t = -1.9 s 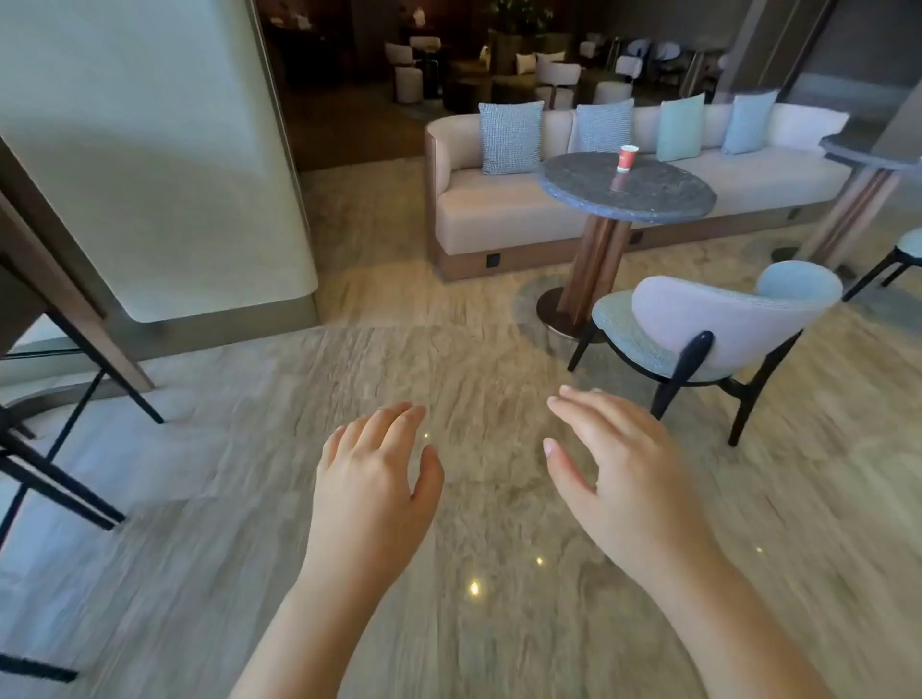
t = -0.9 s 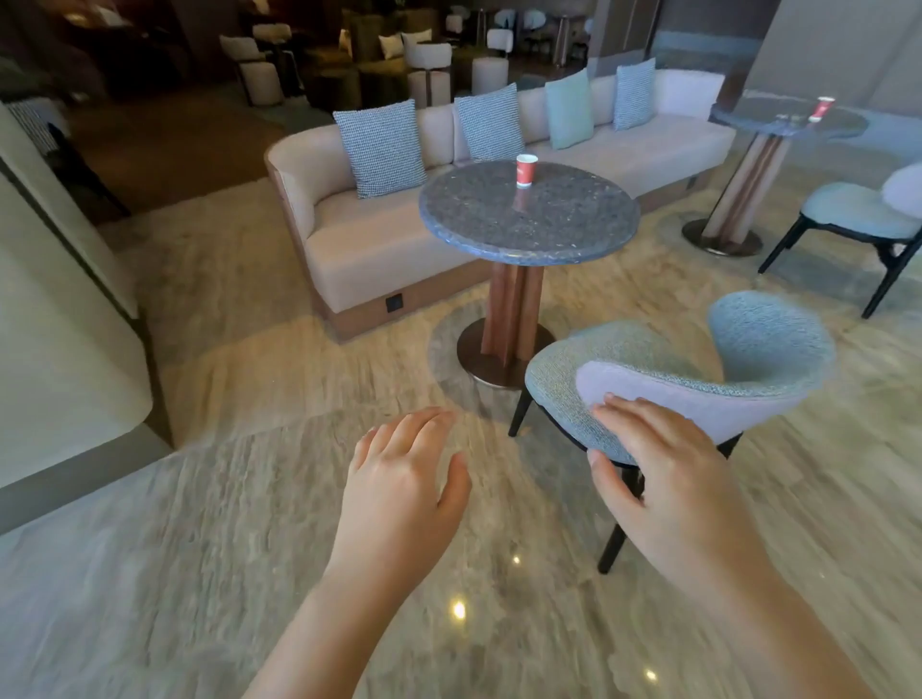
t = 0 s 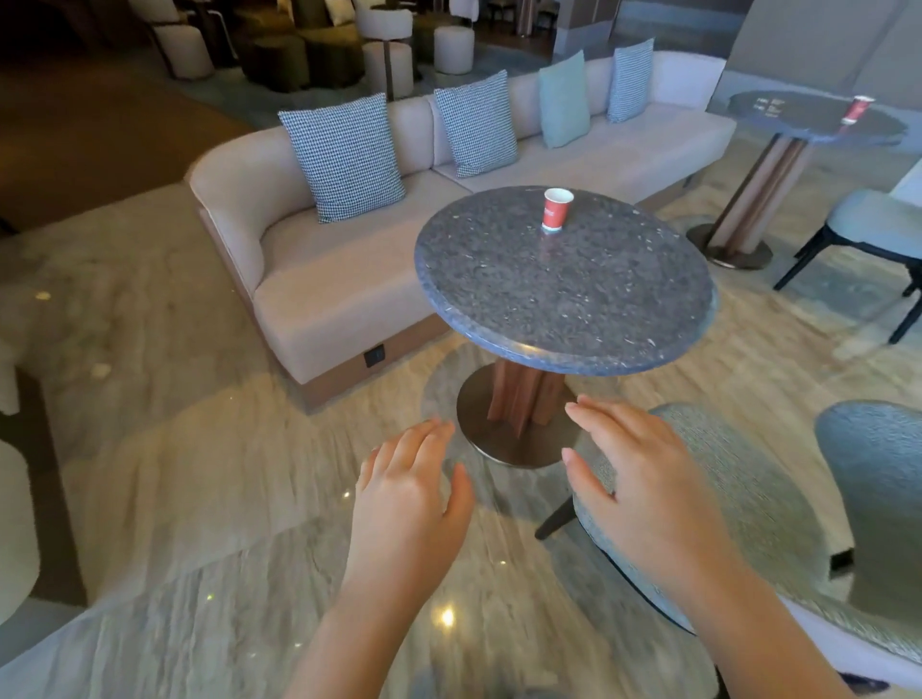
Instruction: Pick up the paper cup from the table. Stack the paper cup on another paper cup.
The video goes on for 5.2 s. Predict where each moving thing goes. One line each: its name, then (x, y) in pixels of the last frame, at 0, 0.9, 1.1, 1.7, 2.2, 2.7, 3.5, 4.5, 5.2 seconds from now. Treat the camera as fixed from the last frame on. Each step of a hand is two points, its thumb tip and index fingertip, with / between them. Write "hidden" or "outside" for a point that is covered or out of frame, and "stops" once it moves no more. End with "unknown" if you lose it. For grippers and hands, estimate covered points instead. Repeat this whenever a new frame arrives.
red paper cup: (556, 209) (556, 209) (556, 209) (556, 209) (559, 207) (559, 211) (570, 209) (703, 344) outside
left hand: (451, 477)/(447, 434) (545, 227)/(537, 210) (540, 219)/(532, 204) (552, 194)/(538, 179) (571, 205)/(548, 182) (571, 205)/(552, 189) (579, 205)/(565, 184) (694, 329)/(734, 309) outside
right hand: (569, 459)/(572, 414) (615, 245)/(618, 232) (607, 236)/(612, 227) (585, 233)/(595, 235) (583, 249)/(593, 251) (582, 249)/(592, 252) (593, 240)/(604, 237) (692, 430)/(741, 433) outside

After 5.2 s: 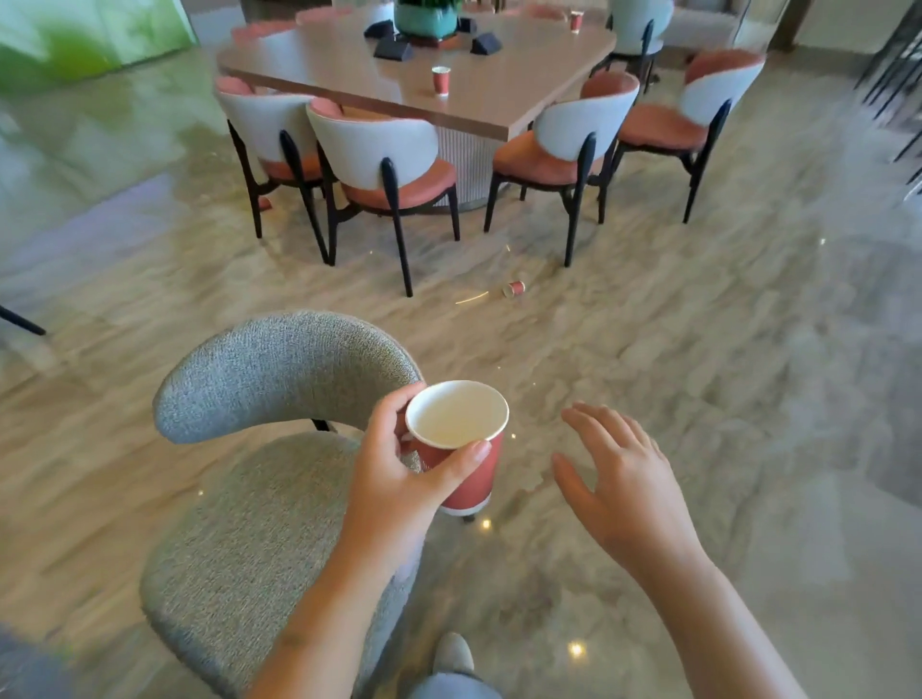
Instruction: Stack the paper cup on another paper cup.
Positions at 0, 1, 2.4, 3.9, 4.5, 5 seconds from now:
red paper cup: (458, 445) (558, 140) (198, 88) outside outside outside
left hand: (494, 457)/(440, 388) (570, 133)/(537, 127) (211, 87)/(176, 87) outside outside outside
right hand: (558, 463)/(568, 418) (593, 176)/(593, 158) (242, 108)/(231, 101) outside outside outside

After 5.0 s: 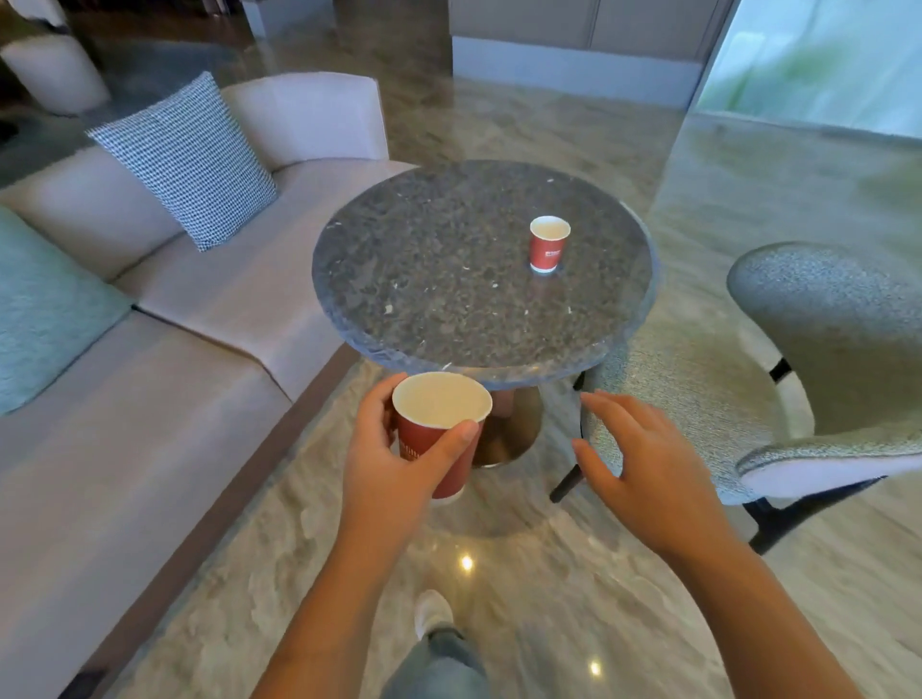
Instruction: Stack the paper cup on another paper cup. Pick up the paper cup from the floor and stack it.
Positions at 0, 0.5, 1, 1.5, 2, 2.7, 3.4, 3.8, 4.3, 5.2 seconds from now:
red paper cup: (439, 432) (450, 269) (495, 184) (496, 181) (495, 186) (497, 191) (507, 181) (516, 166) (527, 158) (525, 179)
red paper cup: (547, 245) (547, 245) (547, 245) (547, 245) (546, 243) (551, 180) (541, 173) (530, 186) (536, 185) (538, 192)
left hand: (470, 432)/(406, 367) (468, 263)/(440, 238) (512, 181)/(483, 162) (512, 180)/(484, 165) (511, 193)/(486, 172) (512, 199)/(492, 175) (532, 202)/(521, 155) (546, 179)/(530, 148) (556, 171)/(542, 140) (542, 203)/(542, 151)
right hand: (576, 446)/(584, 401) (539, 303)/(552, 276) (563, 237)/(573, 217) (543, 228)/(566, 204) (532, 240)/(559, 212) (544, 176)/(564, 150) (551, 159)/(549, 141) (547, 185)/(540, 159) (548, 186)/(544, 165) (580, 206)/(600, 192)

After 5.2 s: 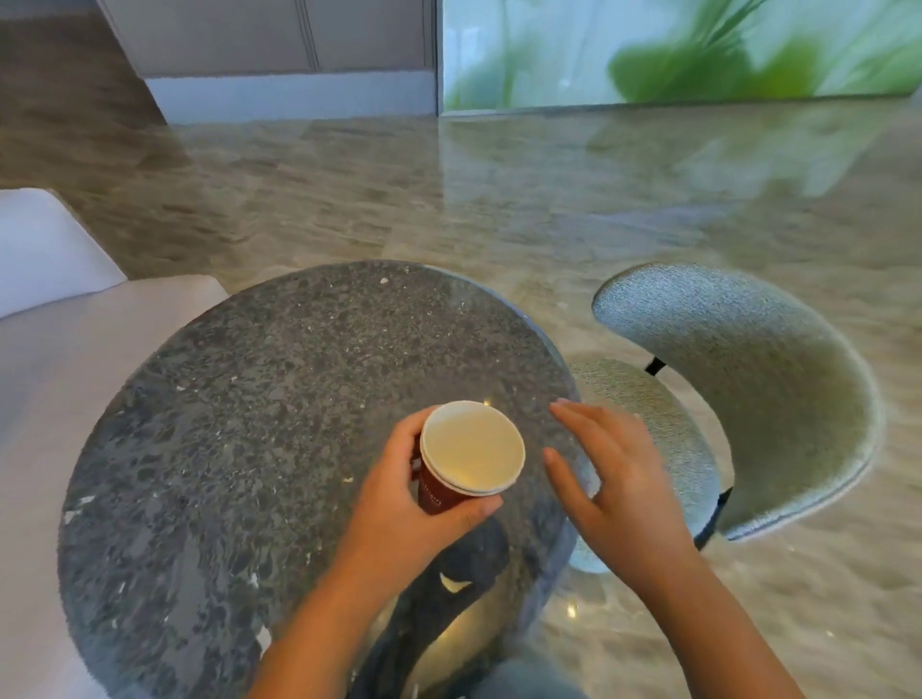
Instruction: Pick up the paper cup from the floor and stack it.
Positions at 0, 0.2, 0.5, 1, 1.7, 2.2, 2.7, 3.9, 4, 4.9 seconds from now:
red paper cup: (458, 476) (499, 550) (743, 692) outside hidden hidden hidden hidden hidden hidden
red paper cup: (470, 453) (511, 525) (775, 663) hidden hidden hidden hidden hidden hidden hidden
left hand: (509, 508)/(463, 415) (538, 597)/(502, 488) outside/(755, 593) unknown
right hand: (543, 450)/(553, 408) (599, 552)/(619, 505) outside unknown

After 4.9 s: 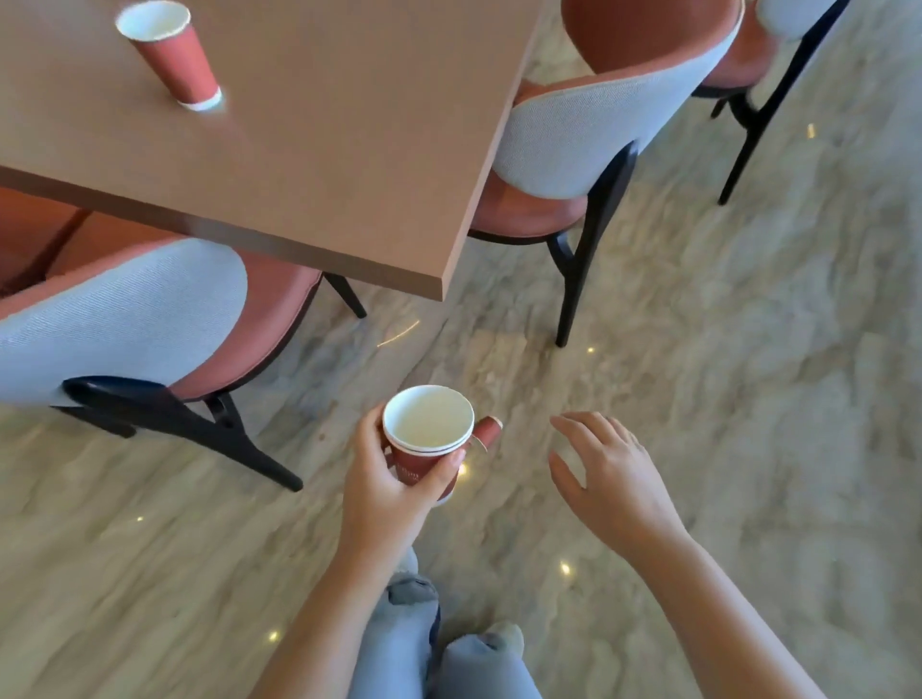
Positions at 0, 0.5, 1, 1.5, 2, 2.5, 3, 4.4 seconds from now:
red paper cup: (425, 455) (422, 416) (423, 429) (425, 441) (424, 443) (421, 444) (426, 443) (460, 418)
red paper cup: (428, 425) (424, 404) (424, 419) (427, 433) (426, 436) (423, 437) (428, 436) (465, 408)
red paper cup: (487, 431) (487, 431) (487, 431) (487, 431) (484, 436) (479, 441) (478, 430) (513, 382)
left hand: (471, 457)/(413, 409) (441, 421)/(411, 394) (436, 435)/(415, 411) (439, 450)/(419, 423) (436, 453)/(419, 426) (434, 453)/(418, 426) (439, 453)/(422, 425) (478, 429)/(461, 390)
right hand: (552, 463)/(554, 426) (512, 441)/(510, 420) (498, 441)/(492, 423) (494, 443)/(485, 422) (486, 445)/(479, 422) (472, 452)/(474, 424) (470, 442)/(478, 415) (502, 394)/(531, 372)

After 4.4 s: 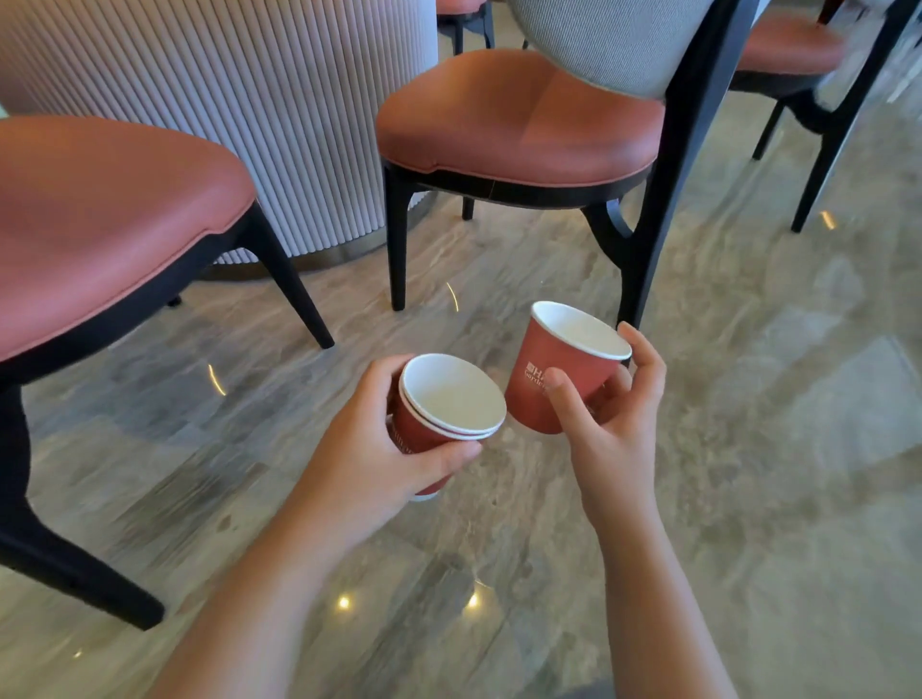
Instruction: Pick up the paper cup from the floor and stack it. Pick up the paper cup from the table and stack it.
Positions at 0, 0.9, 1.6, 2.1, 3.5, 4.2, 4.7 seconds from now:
red paper cup: (449, 401) (438, 429) (436, 416) (438, 413) hidden hidden hidden
red paper cup: (565, 369) (501, 382) (457, 403) (454, 404) hidden hidden hidden
left hand: (485, 457)/(441, 361) (473, 479)/(445, 381) (481, 462)/(441, 369) (474, 463)/(441, 372) unknown
right hand: (545, 379)/(613, 327) (492, 416)/(544, 344) (471, 433)/(483, 365) (465, 439)/(465, 375) unknown

